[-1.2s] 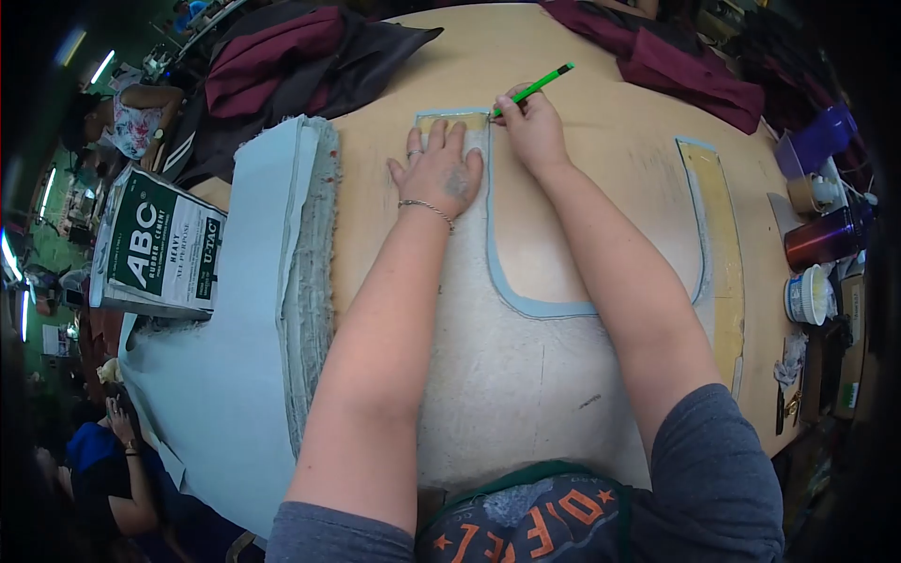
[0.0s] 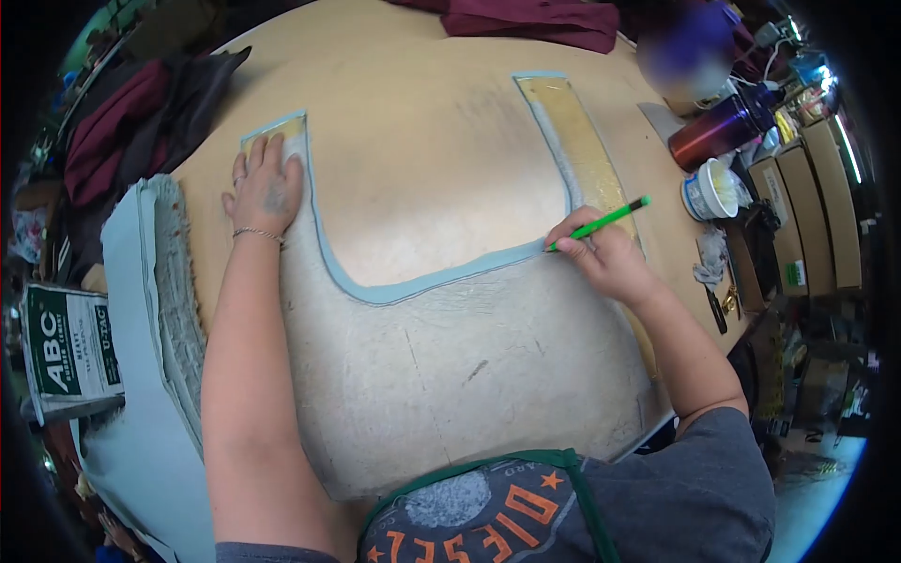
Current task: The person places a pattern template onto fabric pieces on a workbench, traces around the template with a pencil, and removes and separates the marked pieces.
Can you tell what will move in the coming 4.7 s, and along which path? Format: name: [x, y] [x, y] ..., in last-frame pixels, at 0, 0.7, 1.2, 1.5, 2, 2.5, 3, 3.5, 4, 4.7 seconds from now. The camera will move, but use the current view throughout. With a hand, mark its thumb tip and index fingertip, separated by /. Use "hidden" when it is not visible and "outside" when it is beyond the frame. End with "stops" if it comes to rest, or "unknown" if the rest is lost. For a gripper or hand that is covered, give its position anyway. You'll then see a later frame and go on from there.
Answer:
green pencil: [597, 224] [401, 111] [324, 105] [361, 314] [594, 211] [582, 205] [598, 154] [537, 41] [551, 44] [618, 66]
right hand: [558, 246]/[559, 239] [364, 132]/[369, 134] [299, 127]/[309, 119] [344, 305]/[335, 297] [562, 231]/[561, 237] [557, 235]/[554, 232] [579, 179]/[578, 176] [516, 56]/[517, 57] [524, 54]/[527, 55] [593, 60]/[593, 63]

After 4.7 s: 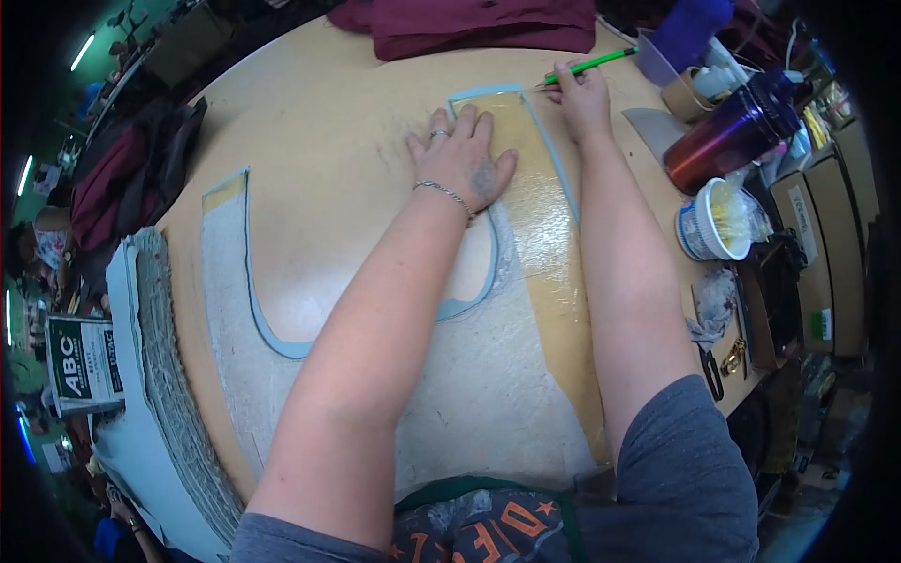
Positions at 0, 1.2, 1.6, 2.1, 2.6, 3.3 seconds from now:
green pencil: [587, 66] [566, 82] [647, 305] [607, 127] [585, 115] [678, 375]
left hand: [508, 154]/[482, 113] [539, 211]/[511, 117] [541, 211]/[513, 122] [537, 209]/[509, 117] [535, 207]/[509, 115] [531, 210]/[512, 161]
right hand: [552, 63]/[555, 66] [535, 84]/[542, 85] [606, 288]/[611, 285] [568, 126]/[570, 128] [554, 119]/[560, 119] [644, 364]/[644, 361]

